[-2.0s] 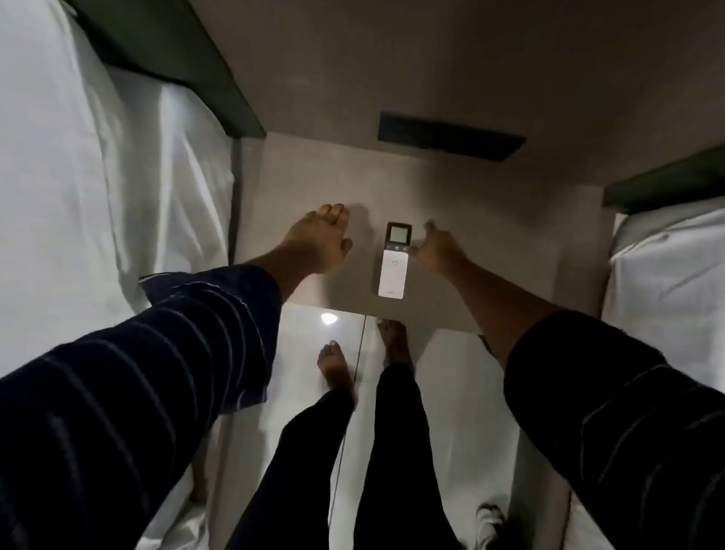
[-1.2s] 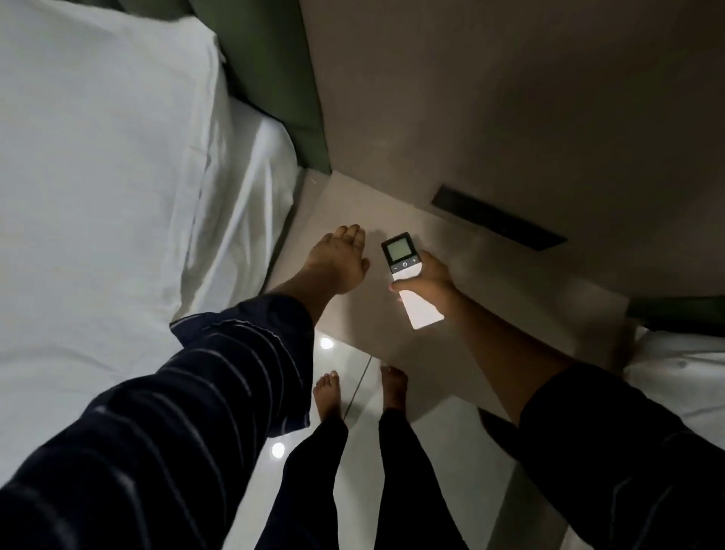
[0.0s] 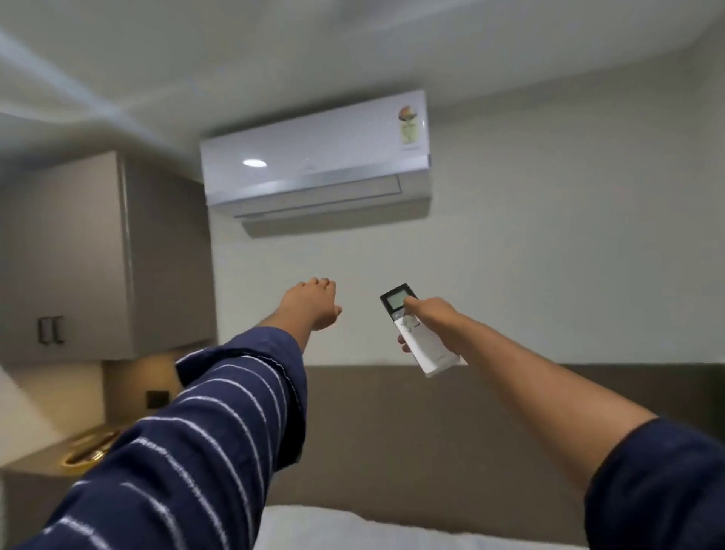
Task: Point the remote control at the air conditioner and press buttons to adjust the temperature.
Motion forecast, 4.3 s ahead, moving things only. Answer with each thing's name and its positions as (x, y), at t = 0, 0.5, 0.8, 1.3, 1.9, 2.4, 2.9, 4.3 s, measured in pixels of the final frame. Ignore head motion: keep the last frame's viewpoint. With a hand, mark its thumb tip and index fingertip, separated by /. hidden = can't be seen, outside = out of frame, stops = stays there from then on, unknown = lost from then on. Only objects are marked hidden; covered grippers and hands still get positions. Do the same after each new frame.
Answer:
white air conditioner remote control: (418, 329) (371, 284) (371, 274) (384, 271) (386, 284) (386, 287) (392, 291) (403, 293)
left hand: (338, 304)/(330, 278) (291, 263)/(283, 235) (290, 266)/(281, 237) (293, 267)/(284, 237) (307, 265)/(295, 238) (307, 270)/(297, 242) (306, 272)/(300, 246) (313, 283)/(304, 255)
right hand: (407, 312)/(407, 323) (362, 279)/(356, 281) (366, 269)/(358, 272) (381, 266)/(373, 269) (390, 280)/(370, 281) (389, 285)/(368, 285) (392, 290)/(375, 287) (400, 291)/(387, 292)

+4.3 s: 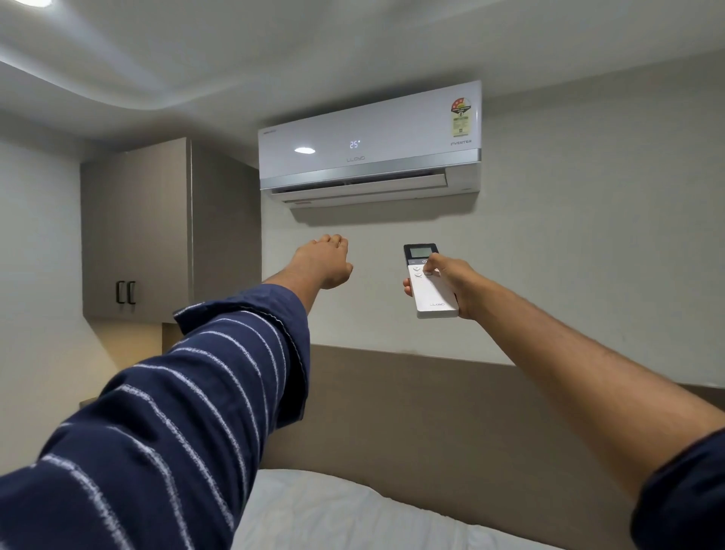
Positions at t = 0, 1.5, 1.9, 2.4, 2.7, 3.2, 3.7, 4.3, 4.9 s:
white air conditioner remote control: (429, 279) (418, 278) (414, 278) (418, 279) (420, 282) (411, 278) (405, 275) (409, 283) (412, 295)
left hand: (346, 263)/(340, 236) (335, 263)/(330, 235) (333, 261)/(328, 232) (335, 261)/(328, 232) (340, 264)/(333, 234) (332, 264)/(326, 234) (329, 262)/(323, 233) (332, 265)/(327, 236) (342, 280)/(338, 251)
right hand: (427, 277)/(414, 277) (414, 276)/(404, 276) (411, 276)/(401, 275) (414, 276)/(403, 276) (418, 279)/(406, 279) (406, 275)/(396, 276) (401, 273)/(389, 273) (406, 280)/(396, 280) (409, 293)/(400, 293)

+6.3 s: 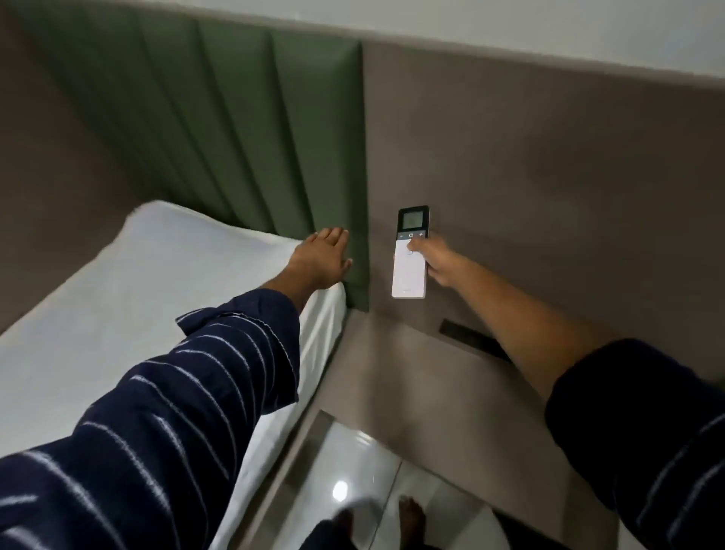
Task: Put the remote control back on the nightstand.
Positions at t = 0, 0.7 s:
white air conditioner remote control: (410, 252) (427, 392)
left hand: (348, 258)/(341, 228) (384, 370)/(383, 348)
right hand: (410, 253)/(405, 247) (426, 392)/(432, 387)

